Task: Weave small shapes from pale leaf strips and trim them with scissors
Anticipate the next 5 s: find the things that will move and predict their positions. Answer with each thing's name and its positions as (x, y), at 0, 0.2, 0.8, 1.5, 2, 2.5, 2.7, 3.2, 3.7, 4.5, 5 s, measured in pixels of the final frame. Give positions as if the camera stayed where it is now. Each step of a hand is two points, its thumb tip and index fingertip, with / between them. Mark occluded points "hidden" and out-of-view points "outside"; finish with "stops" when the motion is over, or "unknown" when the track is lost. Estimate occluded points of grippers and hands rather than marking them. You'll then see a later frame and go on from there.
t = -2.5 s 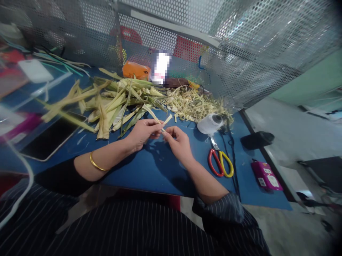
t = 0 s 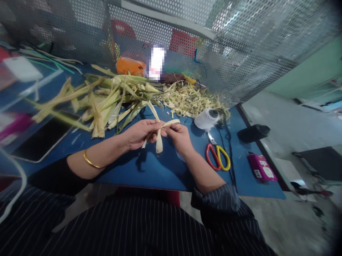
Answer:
woven pale leaf strip knot: (161, 127) (161, 128) (163, 132) (158, 123) (161, 126) (162, 127) (162, 128) (162, 129) (158, 122) stops
left hand: (164, 125)/(166, 127) (164, 125)/(165, 128) (169, 132)/(167, 136) (161, 121)/(160, 122) (161, 124)/(165, 124) (163, 125)/(167, 124) (164, 126)/(167, 127) (167, 127)/(166, 129) (157, 115)/(162, 119) (159, 121)/(160, 117) (161, 124)/(160, 119)
right hand: (162, 128)/(162, 129) (163, 129)/(162, 130) (169, 122)/(167, 125) (161, 130)/(162, 137) (166, 123)/(167, 126) (169, 125)/(165, 117) (166, 125)/(161, 124) (162, 128)/(159, 129) (163, 126)/(164, 124) (163, 129)/(164, 130) (158, 134)/(161, 140)

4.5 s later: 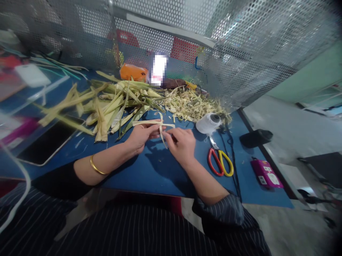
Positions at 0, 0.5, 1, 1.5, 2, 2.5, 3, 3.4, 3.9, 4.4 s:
woven pale leaf strip knot: (161, 124) (160, 127) (161, 127) (168, 126) (165, 133) (163, 134) (162, 130) (163, 130) (164, 144) (160, 132)
left hand: (161, 125)/(162, 122) (163, 128)/(161, 124) (164, 126)/(162, 122) (146, 113)/(151, 113) (163, 129)/(163, 134) (168, 133)/(168, 135) (164, 127)/(164, 129) (167, 130)/(167, 133) (167, 143)/(164, 153) (164, 131)/(168, 131)
right hand: (164, 133)/(166, 134) (160, 138)/(163, 144) (169, 129)/(170, 126) (176, 125)/(175, 131) (170, 129)/(170, 134) (170, 128)/(169, 132) (165, 133)/(163, 133) (178, 125)/(175, 123) (168, 132)/(169, 135) (166, 136)/(162, 136)

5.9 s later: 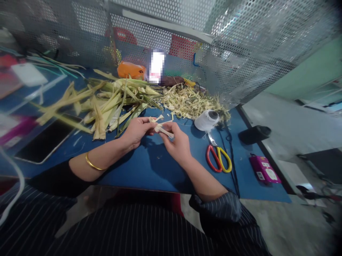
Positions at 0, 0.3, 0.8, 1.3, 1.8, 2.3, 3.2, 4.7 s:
woven pale leaf strip knot: (158, 127) (157, 129) (165, 132) (161, 128) (160, 125) (161, 128) (163, 130) (167, 146)
left hand: (160, 124)/(159, 122) (162, 125)/(159, 123) (168, 134)/(169, 136) (166, 128)/(163, 129) (162, 126)/(162, 126) (163, 128)/(159, 127) (164, 132)/(162, 130) (168, 149)/(167, 154)
right hand: (162, 133)/(162, 129) (163, 132)/(159, 132) (171, 126)/(170, 130) (167, 127)/(171, 122) (169, 124)/(167, 127) (167, 129)/(165, 129) (166, 131)/(167, 137) (168, 126)/(170, 132)

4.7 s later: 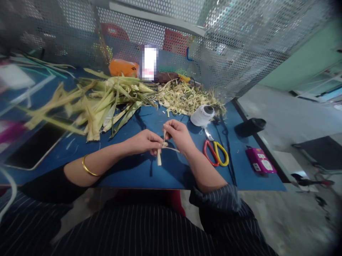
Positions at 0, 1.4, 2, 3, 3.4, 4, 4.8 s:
woven pale leaf strip knot: (164, 144) (154, 125) (154, 127) (157, 131) (159, 134) stops
left hand: (165, 147)/(163, 151) (159, 127)/(158, 128) (158, 124)/(156, 124) (161, 123)/(160, 132) (165, 136)/(162, 138) (166, 141)/(160, 147) (166, 136)/(162, 141)
right hand: (163, 124)/(166, 129) (153, 140)/(146, 136) (150, 145)/(147, 145) (165, 122)/(164, 126) (167, 123)/(167, 128) (160, 129)/(163, 134) (164, 123)/(165, 128)

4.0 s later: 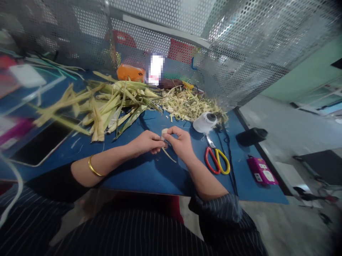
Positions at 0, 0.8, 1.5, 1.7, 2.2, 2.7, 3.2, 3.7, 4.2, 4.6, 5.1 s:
woven pale leaf strip knot: (164, 141) (165, 141) (161, 128) (161, 128) (160, 128) (159, 130) (160, 133) (164, 138) (159, 143) (162, 134) (161, 130)
left hand: (169, 145)/(163, 151) (170, 141)/(165, 146) (166, 131)/(164, 129) (166, 132)/(163, 127) (161, 131)/(163, 127) (165, 129)/(161, 131) (164, 126)/(159, 137) (168, 140)/(164, 144) (164, 147)/(162, 153) (166, 131)/(166, 137) (161, 129)/(163, 129)
right hand: (164, 134)/(166, 139) (169, 128)/(169, 132) (158, 136)/(161, 144) (158, 137)/(157, 145) (167, 132)/(167, 127) (161, 138)/(162, 144) (169, 127)/(167, 133) (174, 126)/(173, 133) (159, 136)/(160, 139) (179, 124)/(175, 128) (182, 122)/(176, 126)

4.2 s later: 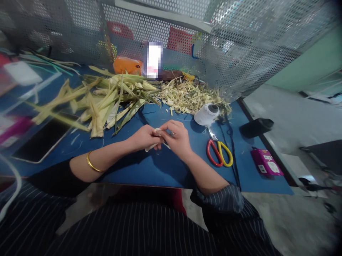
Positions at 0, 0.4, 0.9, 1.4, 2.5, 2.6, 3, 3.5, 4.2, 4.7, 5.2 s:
woven pale leaf strip knot: (159, 137) (162, 128) (160, 123) (161, 128) (161, 125) (161, 125) (165, 130) (161, 125) (162, 122) (162, 127) (164, 140)
left hand: (164, 141)/(162, 147) (165, 125)/(166, 130) (160, 123)/(162, 122) (162, 127)/(163, 125) (162, 126)/(161, 124) (162, 124)/(161, 123) (168, 129)/(165, 132) (164, 125)/(162, 127) (162, 123)/(164, 118) (165, 127)/(164, 127) (168, 140)/(165, 146)
right hand: (159, 130)/(159, 132) (178, 116)/(175, 121) (182, 114)/(176, 119) (161, 129)/(162, 133) (164, 128)/(160, 129) (165, 126)/(162, 124) (170, 122)/(169, 126) (173, 118)/(168, 125) (171, 124)/(168, 127) (169, 122)/(169, 125) (169, 123)/(169, 121)

